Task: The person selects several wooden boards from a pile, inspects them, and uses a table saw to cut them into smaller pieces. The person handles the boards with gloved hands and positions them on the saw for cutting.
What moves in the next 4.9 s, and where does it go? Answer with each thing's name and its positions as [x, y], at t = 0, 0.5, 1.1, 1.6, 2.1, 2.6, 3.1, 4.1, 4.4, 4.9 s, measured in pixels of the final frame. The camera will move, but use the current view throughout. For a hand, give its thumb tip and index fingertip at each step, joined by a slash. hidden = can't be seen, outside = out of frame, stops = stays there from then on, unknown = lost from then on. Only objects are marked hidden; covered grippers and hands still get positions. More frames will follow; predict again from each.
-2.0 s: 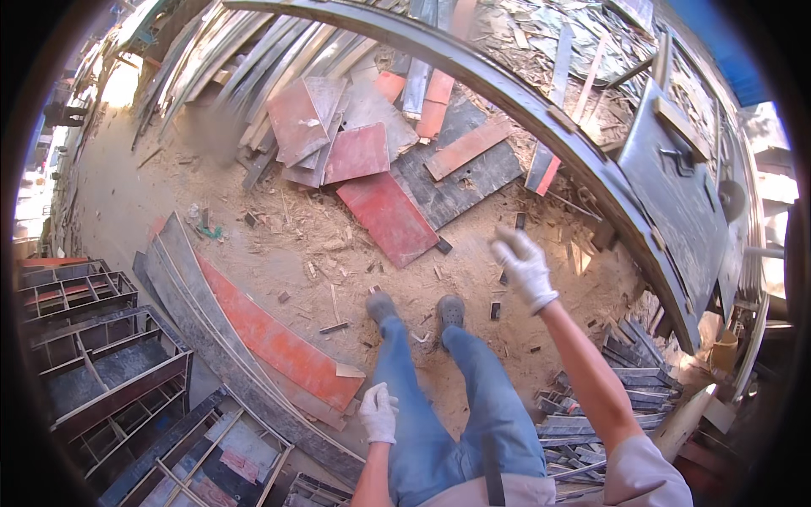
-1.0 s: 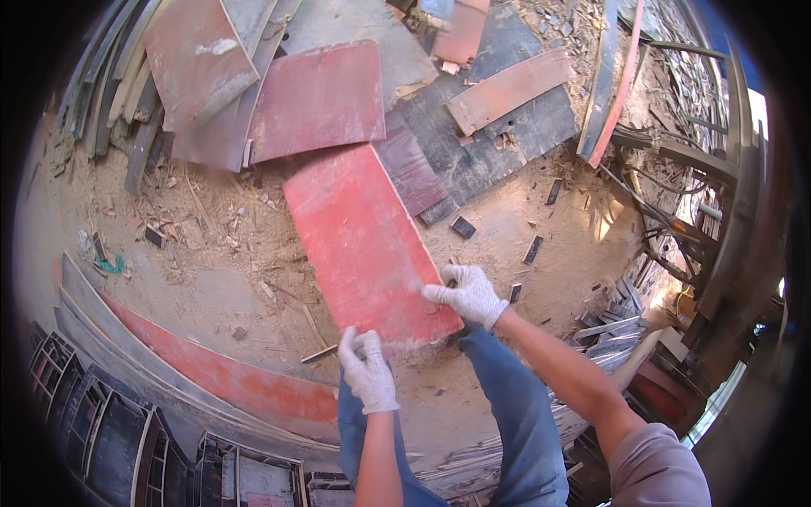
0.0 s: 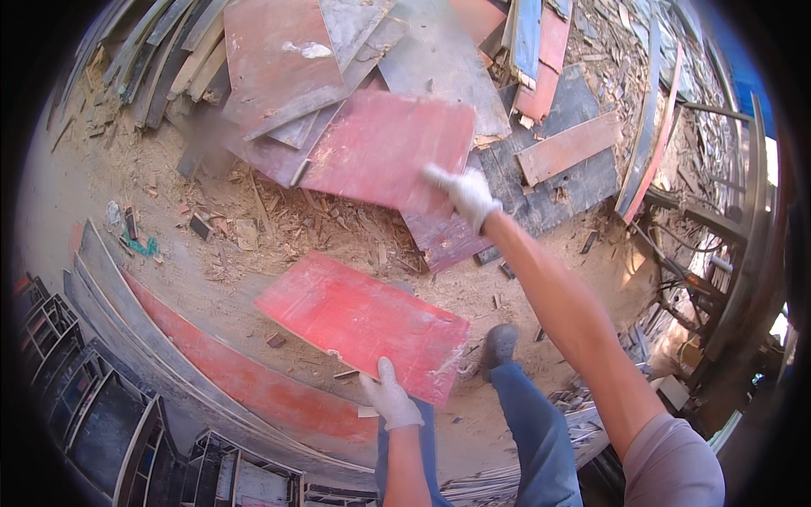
bright red board: [367, 324] [391, 394] [322, 247] [310, 247] [300, 247] [292, 247] hidden hidden hidden hidden
pinkish red board: [390, 150] [360, 319] [339, 319] [282, 273] [292, 263] [303, 293] hidden hidden hidden hidden
gray board with broken corner: [441, 63] [441, 63] [449, 81] [453, 168] [464, 207] [433, 221] [281, 267] [298, 276] stops
reddish brown board with white patch: [281, 61] [281, 61] [281, 61] [281, 61] [281, 61] [281, 61] [281, 61] [264, 81] [349, 197] [448, 230]
left hand: [384, 361]/[370, 352] [360, 357]/[351, 344] [322, 365]/[310, 342] [292, 312]/[274, 302] [284, 293]/[260, 300] [399, 260]/[395, 244] [276, 300]/[269, 293] [287, 271]/[267, 265] [251, 264]/[265, 235] [418, 264]/[397, 244]
right hand: [425, 176]/[434, 183] [419, 353]/[433, 371] [489, 110]/[515, 116] [490, 215]/[487, 219] [504, 246]/[496, 248] [488, 274]/[485, 271] [364, 180]/[372, 188] [283, 143]/[289, 141] [434, 235]/[422, 224] [542, 201]/[517, 216]

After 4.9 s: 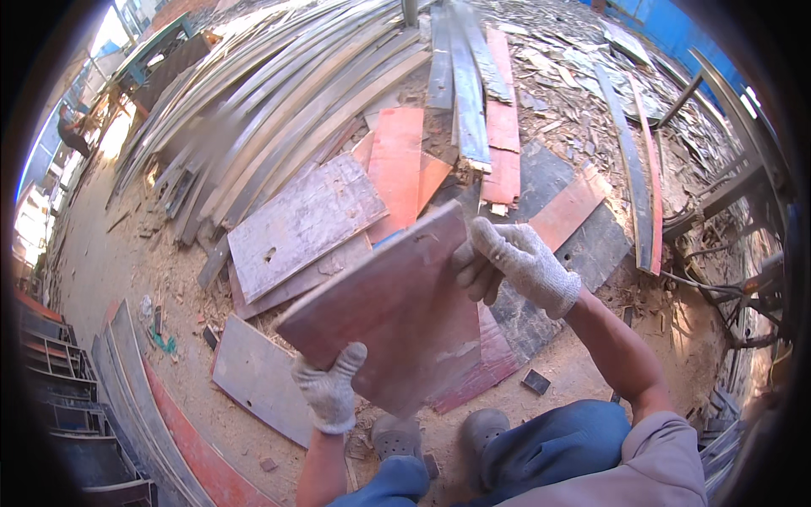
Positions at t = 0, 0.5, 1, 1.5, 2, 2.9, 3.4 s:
reddish brown board with white patch: [390, 311] [446, 339] [461, 344] [454, 343] [474, 378] [469, 377] [471, 388]
left hand: [357, 348]/[337, 329] [434, 404]/[415, 383] [447, 412]/[433, 389] [440, 416]/[420, 380] [470, 360]/[470, 327] [420, 326]/[425, 334] [420, 326]/[426, 332]
right hand: [468, 234]/[462, 273] [506, 294]/[512, 297] [501, 286]/[512, 298] [530, 252]/[516, 248] [515, 266]/[474, 296] [441, 290]/[459, 304] [437, 303]/[451, 313]

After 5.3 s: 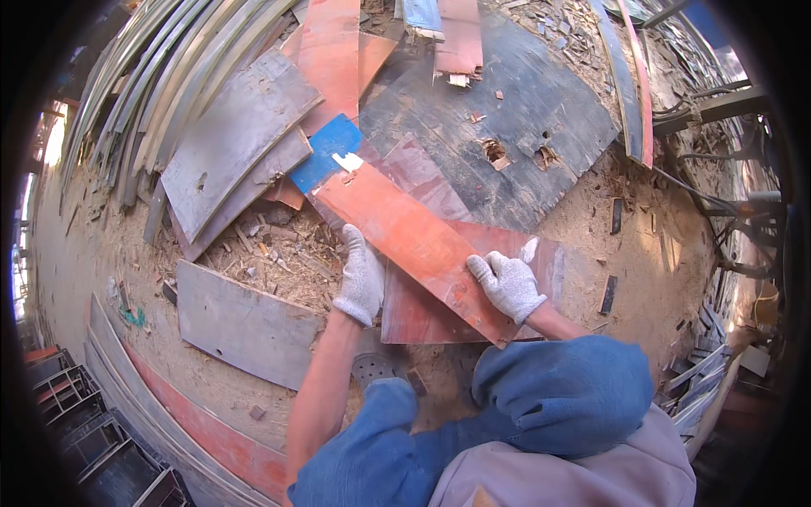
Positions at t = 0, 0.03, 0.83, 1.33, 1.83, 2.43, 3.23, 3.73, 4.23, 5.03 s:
reddish brown board with white patch: [471, 289] [473, 288] [482, 293] [477, 289] [490, 298] [477, 316] [184, 235] [218, 290] stops
narrow orange plank: [416, 247] [415, 241] [440, 241] [481, 145] [492, 148] [492, 148] [492, 148] [492, 148] [478, 131] [578, 126]
maroon and blue notched board: [405, 177] [405, 177] [405, 177] [405, 177] [405, 177] [405, 177] [405, 177] [415, 267] [425, 275] [144, 193]
left hand: [343, 228]/[391, 225] [345, 227]/[396, 227] [366, 239]/[399, 234] [405, 247]/[419, 250] [417, 256]/[420, 259] [378, 238]/[378, 233] [188, 341]/[201, 327] [343, 314]/[353, 306] [390, 333]/[393, 298] [120, 311]/[148, 284]
right hand: [475, 260]/[489, 271] [479, 259]/[492, 270] [503, 268]/[510, 276] [522, 194]/[537, 176] [438, 247]/[468, 251] [443, 275]/[472, 272] [462, 222]/[492, 183] [474, 239]/[468, 249] [503, 213]/[538, 159] [593, 176]/[574, 234]

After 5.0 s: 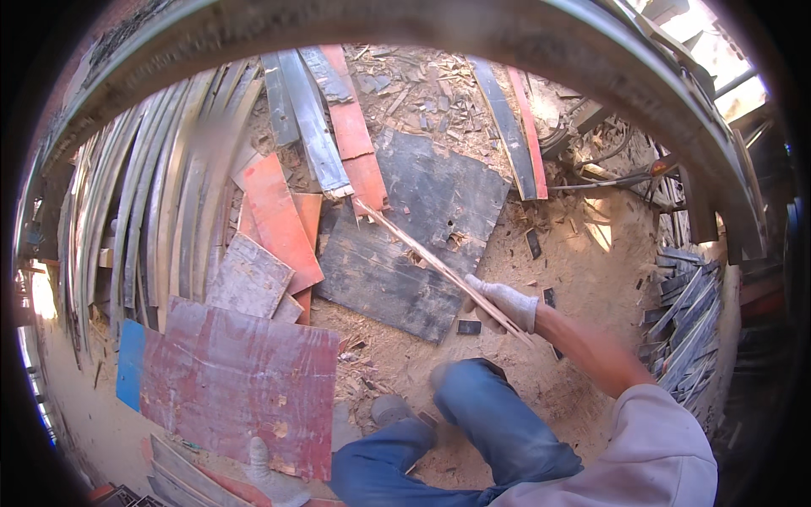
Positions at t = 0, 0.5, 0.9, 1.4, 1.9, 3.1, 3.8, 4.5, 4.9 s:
narrow orange plank: [444, 269] [731, 451] hidden hidden [774, 230] [736, 227] [734, 220] [708, 239] [722, 321]
maroon and blue notched board: [234, 383] hidden hidden [721, 141] [729, 148] [747, 300] stops
orange plank offcut: hidden hidden hidden hidden hidden hidden [730, 226] [726, 434] hidden
sliding saw table with long fence: hidden [660, 146] [660, 146] [660, 146] [660, 146] [672, 138] [686, 125] [689, 154] [708, 228]
right hand: [470, 279]/[471, 315] [710, 487]/[698, 449] unknown

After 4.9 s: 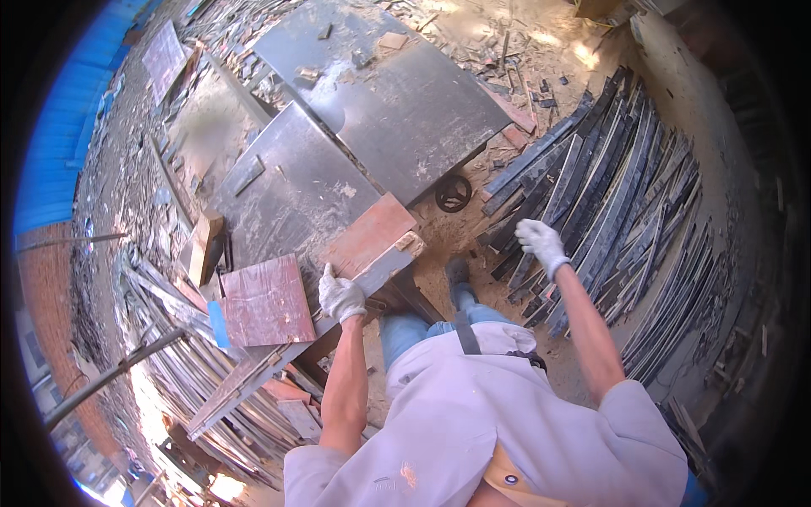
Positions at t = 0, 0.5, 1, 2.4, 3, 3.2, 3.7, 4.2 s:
narrow orange plank: [369, 237] [361, 173] [390, 220] [375, 216] [380, 221] [391, 220] hidden hidden
sliding saw table with long fence: [294, 200] [285, 188] [285, 188] [289, 200] [285, 194] [297, 183] [290, 214] [288, 229]
left hand: [334, 272]/[326, 258] [349, 198]/[298, 176] [361, 246]/[343, 247] [356, 242]/[345, 236] [363, 249]/[348, 240] [371, 248]/[356, 240] [333, 275]/[306, 277] [273, 322]/[277, 336]
right hand: [525, 226]/[525, 221] [358, 147]/[349, 137] [423, 192]/[424, 174] [438, 208]/[440, 193] [456, 146]/[450, 147] [410, 213]/[431, 206] [706, 235]/[700, 228] [428, 243]/[429, 239]

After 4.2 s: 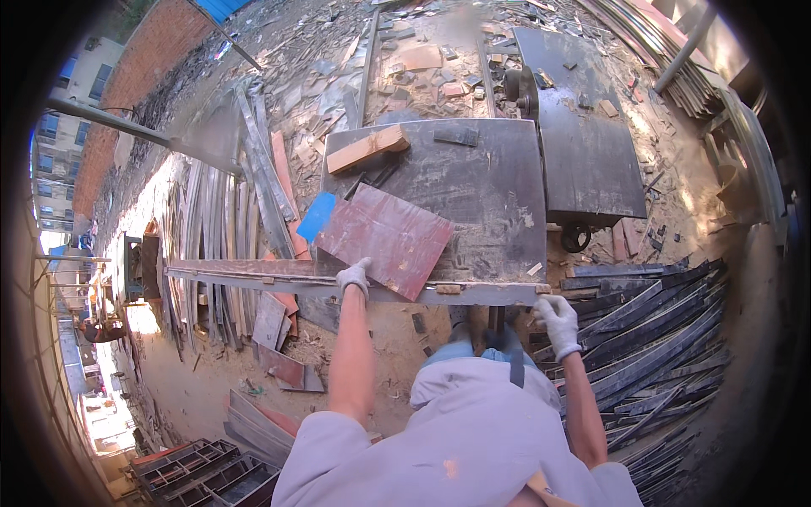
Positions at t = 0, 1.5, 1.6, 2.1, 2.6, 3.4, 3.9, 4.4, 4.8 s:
maroon and blue notched board: [380, 238] [517, 214] [515, 215] [523, 215] [521, 213] [520, 205] [517, 204] [520, 206] [509, 205]
sliding saw table with long fence: [444, 203] [421, 210] [421, 210] [421, 210] [423, 205] [422, 197] [423, 192] [423, 191] [421, 185]
left hand: [364, 257]/[356, 270] [490, 269]/[465, 253] [489, 270]/[464, 253] [496, 279]/[479, 260] [491, 276]/[484, 266] [486, 267]/[481, 258] [485, 262]/[482, 251] [486, 257]/[483, 248] [483, 253]/[480, 244]
right hand: [542, 303]/[542, 299] [551, 266]/[555, 271] [551, 267]/[553, 272] [552, 275]/[555, 279] [550, 273]/[553, 276] [550, 272]/[561, 253] [552, 270]/[556, 249] [552, 265]/[556, 244] [578, 251]/[590, 239]

